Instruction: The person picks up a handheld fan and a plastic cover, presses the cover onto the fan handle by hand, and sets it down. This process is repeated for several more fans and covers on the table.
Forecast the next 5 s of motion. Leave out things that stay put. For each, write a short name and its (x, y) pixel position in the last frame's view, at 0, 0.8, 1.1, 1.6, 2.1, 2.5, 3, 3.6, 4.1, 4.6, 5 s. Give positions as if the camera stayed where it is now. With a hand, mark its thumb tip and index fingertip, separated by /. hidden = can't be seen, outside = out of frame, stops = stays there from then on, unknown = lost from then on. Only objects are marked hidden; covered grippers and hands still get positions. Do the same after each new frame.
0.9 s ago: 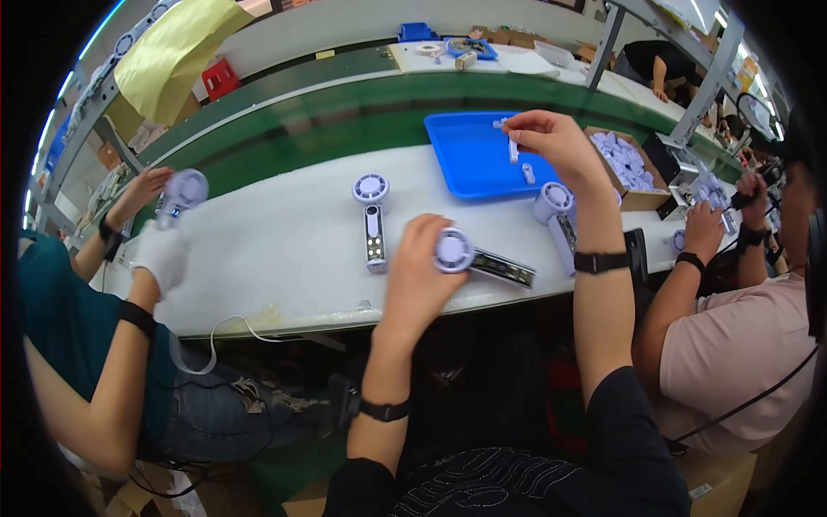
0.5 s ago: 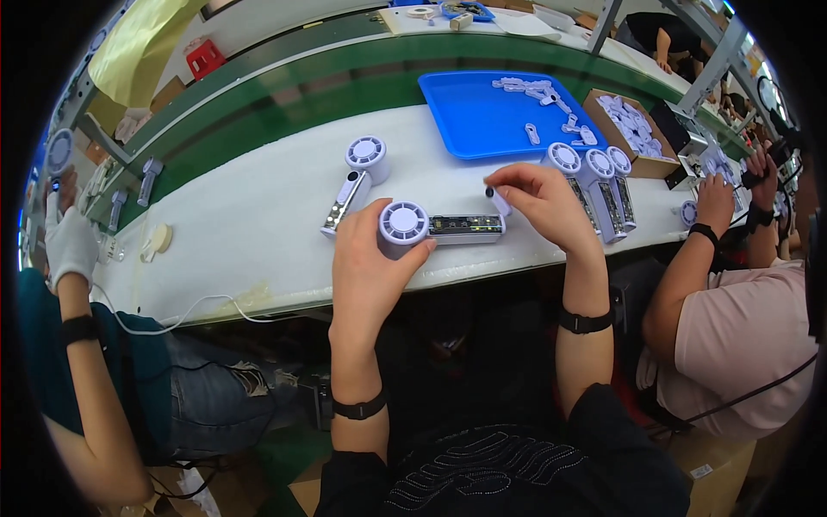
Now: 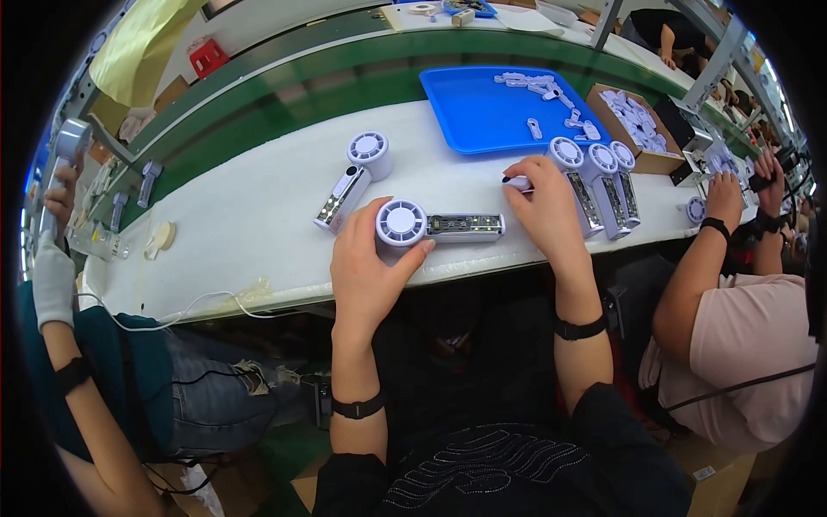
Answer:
lavender handheld fan: (433, 225) (452, 188) (458, 167) (450, 180) (437, 206) (437, 202) (530, 166) (288, 190) (103, 154) stops
small lavender plastic cover: (518, 184) (444, 217) (452, 217) (454, 218) (452, 226) (451, 230) (455, 223) (290, 182) (288, 184) hidden hidden
lavender handheld fan: hidden hidden (551, 176) (551, 176) (551, 176) (551, 176) (551, 176) (551, 176) (558, 189) (453, 234) (454, 233)
small lavender plastic cover: (534, 128) (534, 128) (534, 128) (534, 128) (534, 128) (534, 128) (534, 128) hidden hidden (470, 222) (461, 228)
left hand: (425, 244)/(390, 206) (435, 230)/(432, 211) (435, 233)/(434, 214) (433, 237)/(437, 220) (433, 251)/(441, 228) (425, 262)/(438, 231) (433, 255)/(441, 217) (298, 199)/(276, 177) (528, 180)/(540, 142) (446, 240)/(437, 204) (451, 240)/(452, 215)
right hand: (502, 188)/(509, 171) (457, 234)/(447, 216) (467, 234)/(458, 215) (467, 236)/(458, 217) (466, 254)/(462, 222) (467, 262)/(459, 224) (483, 238)/(480, 210) (518, 123)/(523, 120) (582, 154)/(582, 147) (480, 221)/(481, 203) (478, 248)/(474, 229)

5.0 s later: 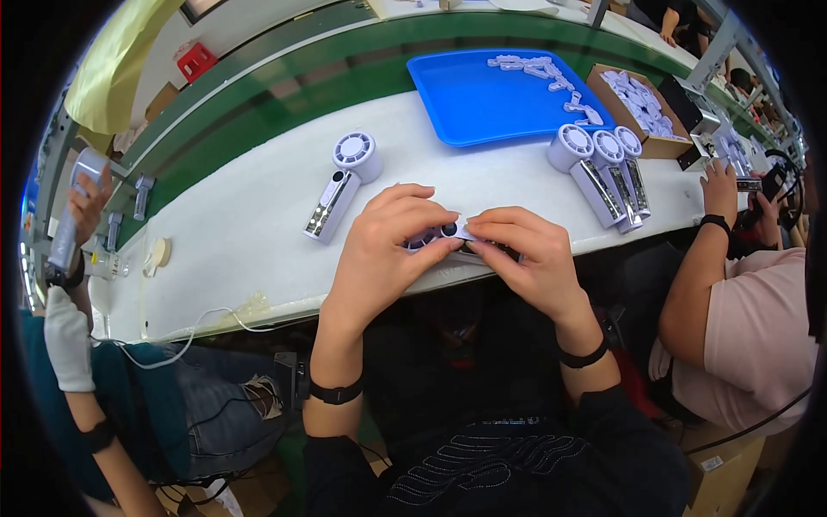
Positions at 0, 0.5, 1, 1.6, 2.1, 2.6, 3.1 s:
lavender handheld fan: (450, 242) (458, 243) (457, 239) (448, 247) (234, 160) (253, 202) (253, 202)
small lavender plastic cover: (459, 230) (466, 240) (471, 240) (463, 237) (252, 162) (258, 181) (265, 199)
left hand: (449, 243)/(449, 217) (449, 255)/(456, 235) (449, 265)/(463, 240) (443, 261)/(459, 232) (277, 196)/(249, 175) (324, 174)/(303, 148) (557, 177)/(568, 141)
right hand: (478, 249)/(472, 231) (478, 255)/(474, 242) (482, 253)/(482, 239) (475, 265)/(475, 232) (536, 96)/(545, 85) (560, 93)/(563, 87) (594, 191)/(599, 175)

